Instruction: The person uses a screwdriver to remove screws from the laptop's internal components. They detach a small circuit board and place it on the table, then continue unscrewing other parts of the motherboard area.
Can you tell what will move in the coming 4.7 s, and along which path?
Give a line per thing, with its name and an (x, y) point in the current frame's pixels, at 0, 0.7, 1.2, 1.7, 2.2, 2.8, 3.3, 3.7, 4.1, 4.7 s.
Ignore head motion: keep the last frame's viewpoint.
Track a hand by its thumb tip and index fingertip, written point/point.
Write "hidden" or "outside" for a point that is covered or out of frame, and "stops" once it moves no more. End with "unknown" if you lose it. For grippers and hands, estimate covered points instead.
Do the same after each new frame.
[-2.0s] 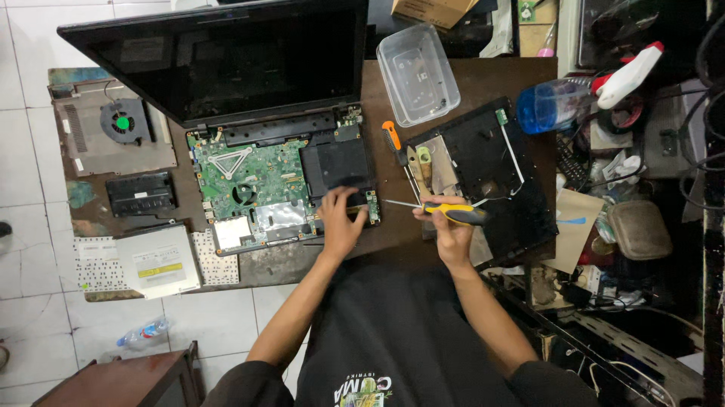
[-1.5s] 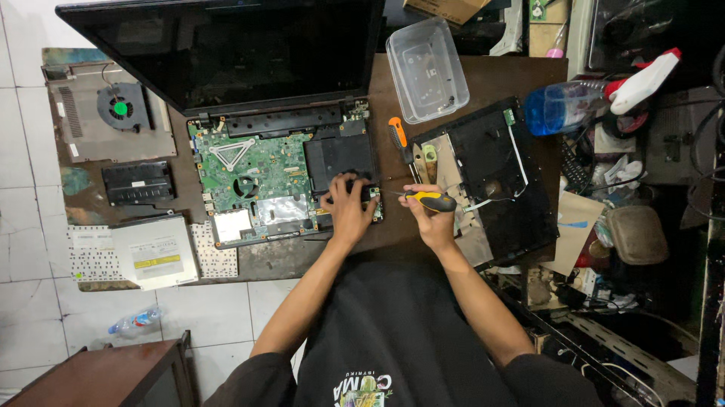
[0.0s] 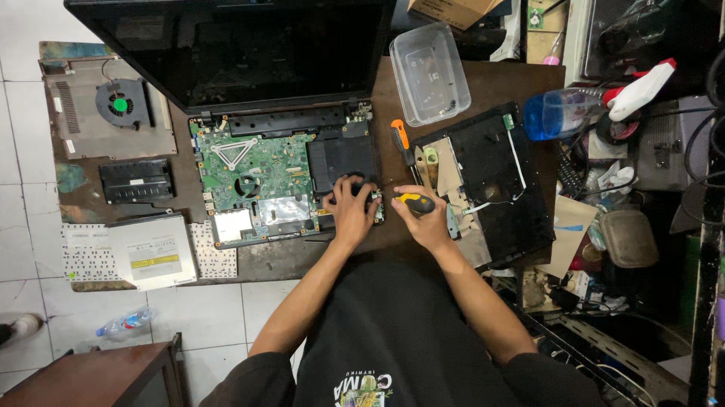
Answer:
yellow and black screwdriver: (409, 200) (385, 187) (396, 189) (395, 189) (393, 190) (389, 188) (388, 190) stops
left hand: (378, 200)/(373, 192) (375, 206)/(373, 182) (393, 196)/(380, 169) (397, 199)/(387, 163) (407, 207)/(378, 154) (400, 200)/(389, 149) (400, 209)/(398, 162) (387, 195)/(393, 165) (398, 189)/(388, 169) (392, 203)/(391, 165)
right hand: (392, 199)/(399, 194) (365, 194)/(388, 188) (417, 195)/(382, 172) (376, 201)/(414, 191) (381, 201)/(397, 185) (384, 198)/(406, 182) (399, 193)/(405, 184) (389, 195)/(396, 184) (389, 188)/(401, 186) (396, 193)/(408, 184)

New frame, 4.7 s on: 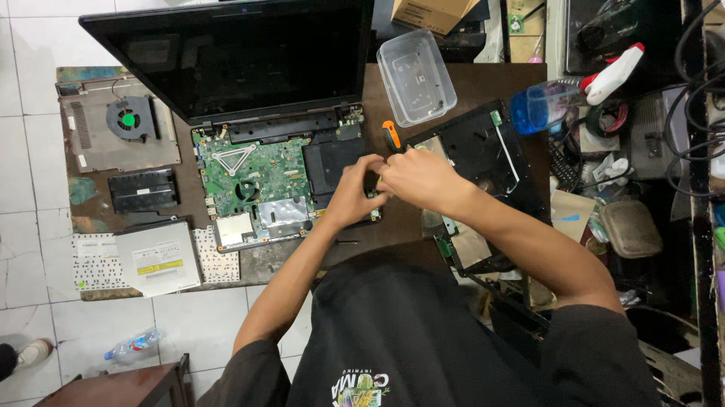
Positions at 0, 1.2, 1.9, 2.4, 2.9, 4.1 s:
left hand: (384, 197)/(380, 161) (383, 195)/(390, 156) (382, 196)/(390, 157) (377, 190)/(378, 150) (386, 192)/(378, 148) (374, 210)/(373, 185)
right hand: (386, 185)/(396, 175) (389, 182)/(395, 179) (386, 183)/(389, 180) (381, 185)/(376, 177) (381, 186)/(383, 178) (387, 189)/(400, 181)

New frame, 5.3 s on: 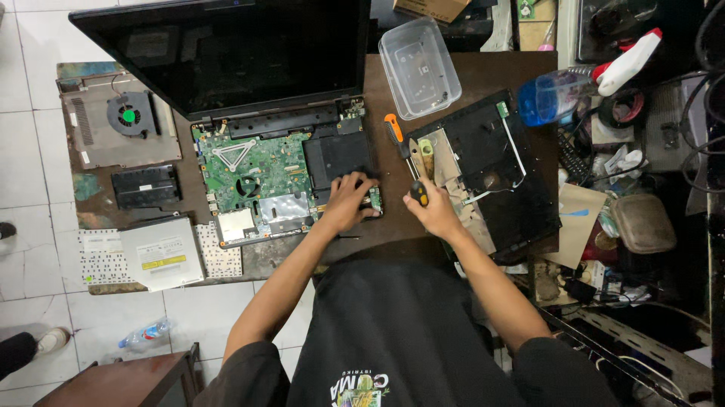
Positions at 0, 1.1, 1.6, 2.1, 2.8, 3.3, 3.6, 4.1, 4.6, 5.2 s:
yellow and black screwdriver: (419, 194) (394, 197) (405, 198) (411, 210) (396, 203) (409, 202) (416, 212) (406, 214) (406, 213) (406, 240)
left hand: (376, 216)/(376, 185) (374, 212)/(375, 179) (375, 213)/(375, 175) (374, 210)/(373, 178) (372, 216)/(370, 183) (374, 215)/(374, 183) (368, 206)/(371, 179) (361, 214)/(367, 209) (378, 243)/(382, 236) (388, 240)/(392, 237)
right hand: (405, 200)/(412, 198) (385, 207)/(390, 198) (401, 205)/(400, 194) (404, 219)/(408, 207) (385, 215)/(392, 200) (399, 208)/(403, 197) (409, 221)/(414, 210) (403, 223)/(405, 210) (399, 221)/(404, 210) (394, 245)/(397, 238)

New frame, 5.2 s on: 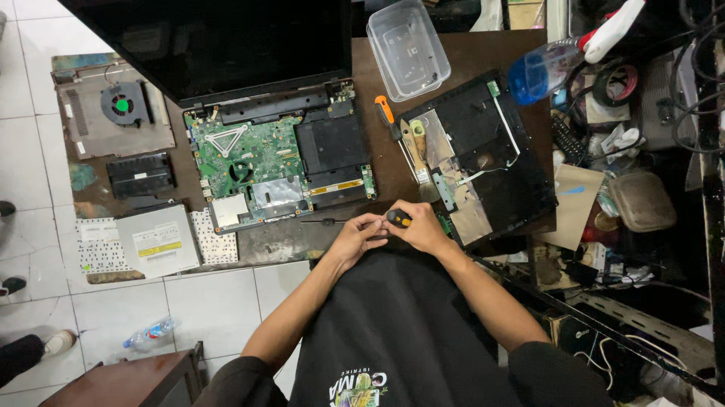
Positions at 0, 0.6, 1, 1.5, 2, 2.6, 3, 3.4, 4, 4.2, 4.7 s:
yellow and black screwdriver: (398, 219) (409, 188) (410, 186) (398, 198) (402, 200) (404, 194) (394, 192) (392, 191) (358, 190) (360, 196) hidden
left hand: (381, 222)/(385, 220) (366, 198)/(368, 198) (359, 196)/(363, 194) (359, 197)/(363, 195) (361, 203)/(364, 201) (354, 206)/(353, 197) (362, 192)/(362, 175) (363, 192)/(359, 171) (355, 199)/(360, 184) (362, 201)/(365, 193) (367, 201)/(369, 193)
right hand: (385, 225)/(388, 218) (406, 183)/(404, 183) (406, 179)/(408, 181) (387, 199)/(393, 192) (395, 201)/(397, 195) (396, 195)/(401, 190) (382, 194)/(388, 189) (378, 193)/(385, 188) (343, 198)/(353, 185) (341, 202)/(354, 192) (354, 202)/(359, 194)

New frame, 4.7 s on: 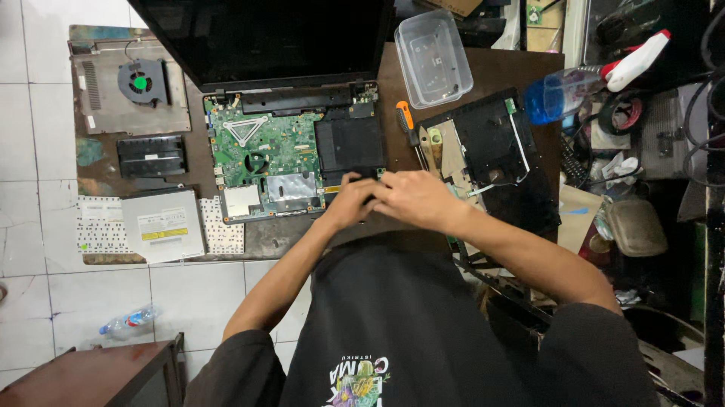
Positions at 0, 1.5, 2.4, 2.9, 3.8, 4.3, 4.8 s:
left hand: (379, 204)/(382, 196) (388, 216)/(392, 185) (396, 221)/(397, 173) (389, 210)/(397, 181) (395, 217)/(389, 193) (391, 211)/(390, 176) (392, 219)/(396, 178)
right hand: (375, 203)/(379, 196) (393, 207)/(395, 205) (398, 207)/(408, 205) (399, 208)/(402, 202) (390, 211)/(399, 209) (396, 208)/(399, 201) (386, 208)/(409, 212)

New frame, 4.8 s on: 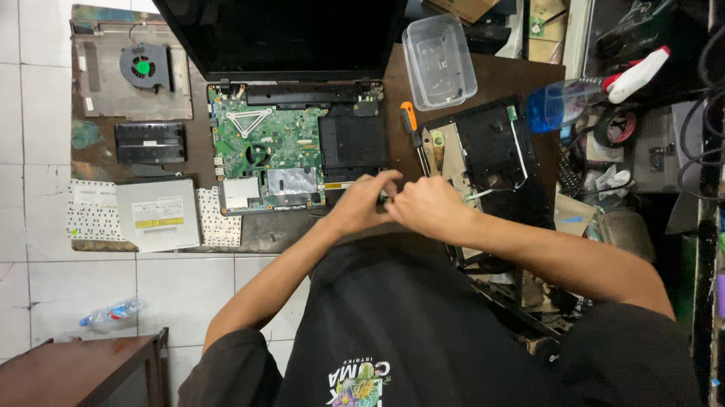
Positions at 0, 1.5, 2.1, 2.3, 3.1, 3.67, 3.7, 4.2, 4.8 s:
right hand: (391, 206)/(413, 211) (389, 202)/(404, 196) (402, 204)/(408, 206) (398, 195)/(411, 197) (407, 209)/(403, 198) (398, 209)/(407, 201) (397, 209)/(406, 198) (392, 211)/(404, 206) (402, 211)/(394, 194)

